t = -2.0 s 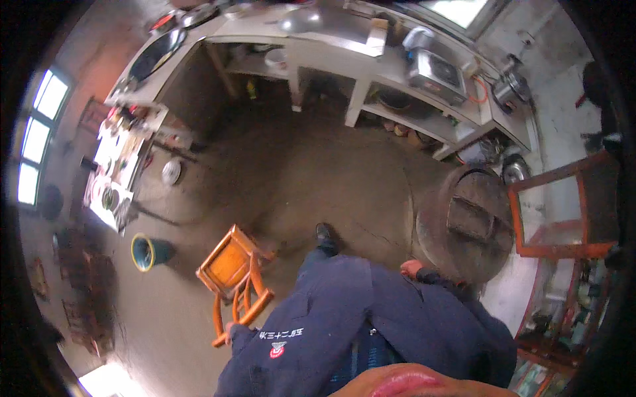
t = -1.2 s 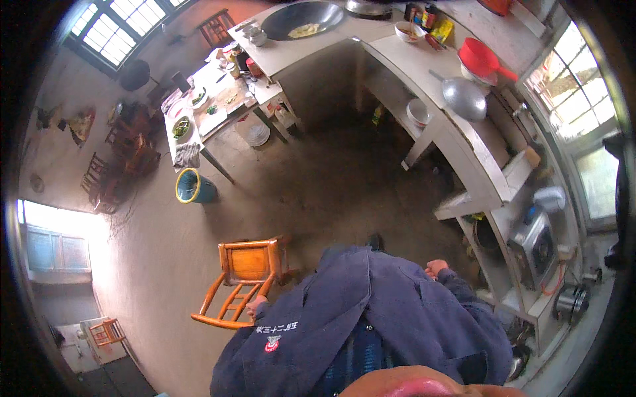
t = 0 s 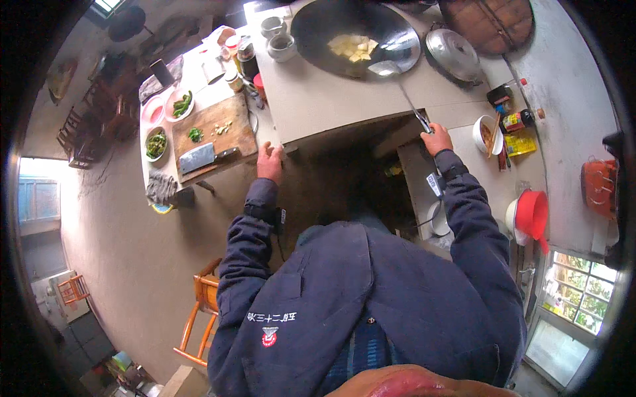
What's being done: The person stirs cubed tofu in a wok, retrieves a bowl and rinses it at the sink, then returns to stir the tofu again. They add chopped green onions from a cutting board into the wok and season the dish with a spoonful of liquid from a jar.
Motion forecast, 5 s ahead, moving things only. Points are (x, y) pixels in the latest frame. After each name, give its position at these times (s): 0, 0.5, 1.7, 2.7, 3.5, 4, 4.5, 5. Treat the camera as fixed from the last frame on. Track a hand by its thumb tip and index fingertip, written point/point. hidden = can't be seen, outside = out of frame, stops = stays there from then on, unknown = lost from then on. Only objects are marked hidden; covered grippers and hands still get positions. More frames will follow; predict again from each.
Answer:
long metal spatula: (401, 87) (399, 79) (385, 32) (379, 29) (379, 27) (377, 22) (372, 28) (369, 32)
left hand: (278, 147)/(270, 142) (274, 118)/(262, 127) stops
right hand: (424, 133)/(431, 125) (417, 122)/(420, 121) (398, 55)/(400, 56) (394, 53)/(396, 55) (394, 52)/(396, 53) (387, 44)/(388, 45) (386, 50)/(386, 51) (386, 54)/(387, 56)

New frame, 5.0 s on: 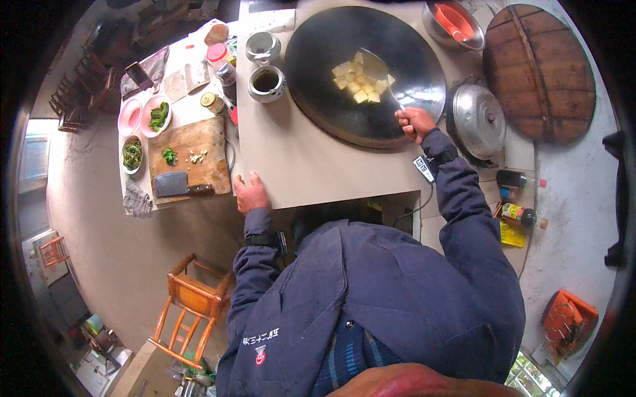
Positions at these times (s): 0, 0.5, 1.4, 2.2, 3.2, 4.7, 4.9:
long metal spatula: (387, 82) (396, 75) (389, 75) (392, 101) (387, 100) (380, 95) (373, 95)
right hand: (399, 111)/(399, 114) (404, 105)/(404, 108) (399, 109)/(403, 113) (407, 128)/(405, 131) (400, 143)/(401, 147) (385, 123)/(389, 126) (380, 122)/(386, 125)

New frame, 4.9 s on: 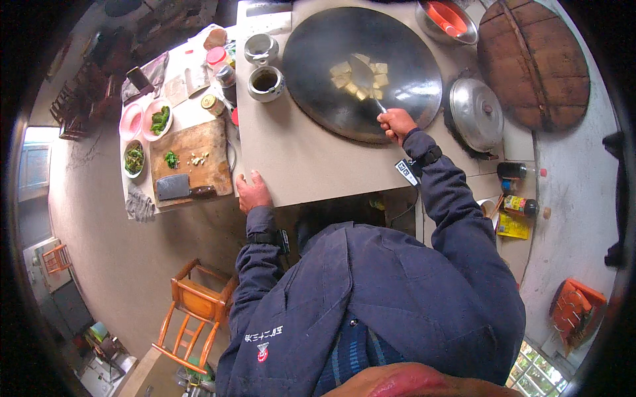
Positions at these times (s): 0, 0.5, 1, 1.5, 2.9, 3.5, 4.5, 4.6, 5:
long metal spatula: (371, 92) (369, 84) (390, 75) (392, 74) (417, 152) stops
right hand: (379, 118)/(384, 120) (378, 110)/(381, 114) (395, 108)/(399, 110) (399, 100)/(401, 104) (427, 211)/(436, 202) (372, 273)/(373, 272) (373, 309)/(371, 308) stops

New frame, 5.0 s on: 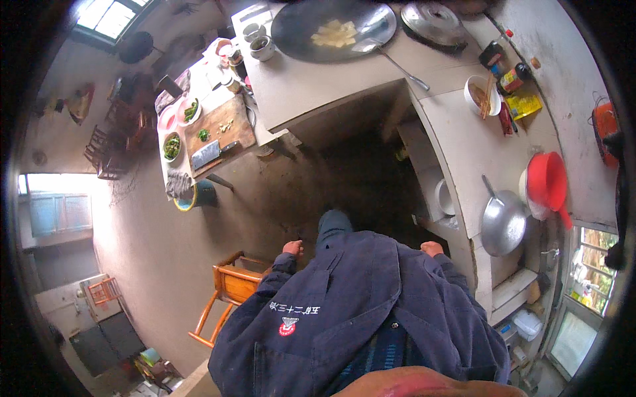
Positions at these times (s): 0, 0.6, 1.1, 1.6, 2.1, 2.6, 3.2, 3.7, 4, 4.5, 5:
white bowl with blue pattern: hidden hidden hidden hidden hidden hidden hidden hidden hidden (397, 144) (303, 179)
left hand: (302, 242)/(302, 245) (294, 264)/(296, 268) (284, 279)/(287, 281) (278, 282)/(280, 285) (281, 284)/(281, 287) (285, 285)/(284, 289) (295, 305)/(296, 306) (298, 306)/(300, 307) (296, 299)/(297, 300) (283, 246)/(284, 247) (279, 180)/(291, 180)
right hand: (422, 246)/(421, 247) (408, 236)/(409, 240) (392, 249)/(393, 254) (386, 258)/(386, 262) (390, 262)/(390, 265) (417, 181)/(414, 187) (442, 145)/(447, 142) (449, 148)/(454, 145) (445, 142)/(449, 142) (400, 157)/(398, 164) (318, 187)/(325, 190)

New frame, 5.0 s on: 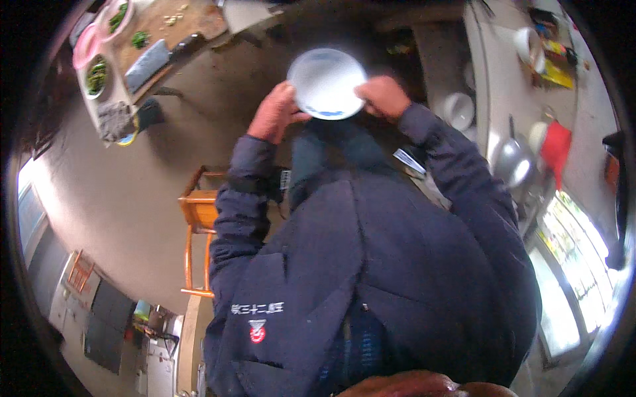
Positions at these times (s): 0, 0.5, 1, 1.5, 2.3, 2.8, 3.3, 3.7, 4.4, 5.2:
white bowl with blue pattern: (327, 83) (303, 89) (332, 101) (417, 110) (508, 208) (518, 186) (517, 184) (519, 182) (516, 181) (513, 179)
left hand: (292, 85)/(301, 82) (276, 97)/(280, 82) (280, 106)/(312, 90) (400, 112)/(403, 95) (512, 203)/(507, 197) (516, 187)/(513, 184) (514, 183)/(512, 181) (519, 180)/(517, 178) (516, 178)/(511, 168) (514, 176)/(509, 168)
right hand: (355, 98)/(359, 100) (332, 82)/(336, 88) (363, 84)/(348, 87) (438, 111)/(422, 99) (513, 222)/(509, 214) (535, 201)/(533, 197) (532, 199)/(533, 195) (511, 192)/(513, 188) (514, 192)/(513, 187) (509, 189)/(510, 184)

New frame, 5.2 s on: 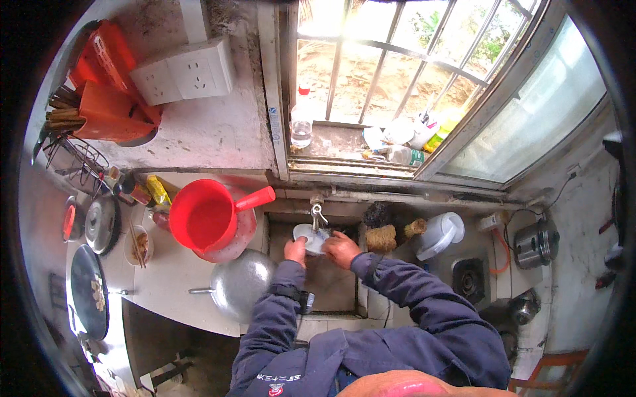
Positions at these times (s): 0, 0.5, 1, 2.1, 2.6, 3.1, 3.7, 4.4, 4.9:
left hand: (307, 239)/(303, 239) (307, 236)/(307, 237) (308, 236)/(308, 234) (312, 249)/(309, 242) (319, 246)/(323, 255) (320, 245)/(312, 244) (315, 247)/(307, 242) (317, 245)/(308, 239) (314, 251)/(308, 246)
right hand: (318, 254)/(317, 249) (317, 254)/(316, 248) (321, 254)/(320, 251) (334, 244)/(333, 226) (335, 243)/(333, 227) (329, 251)/(330, 257) (328, 244)/(327, 245) (329, 245)/(326, 247) (323, 248)/(323, 252)

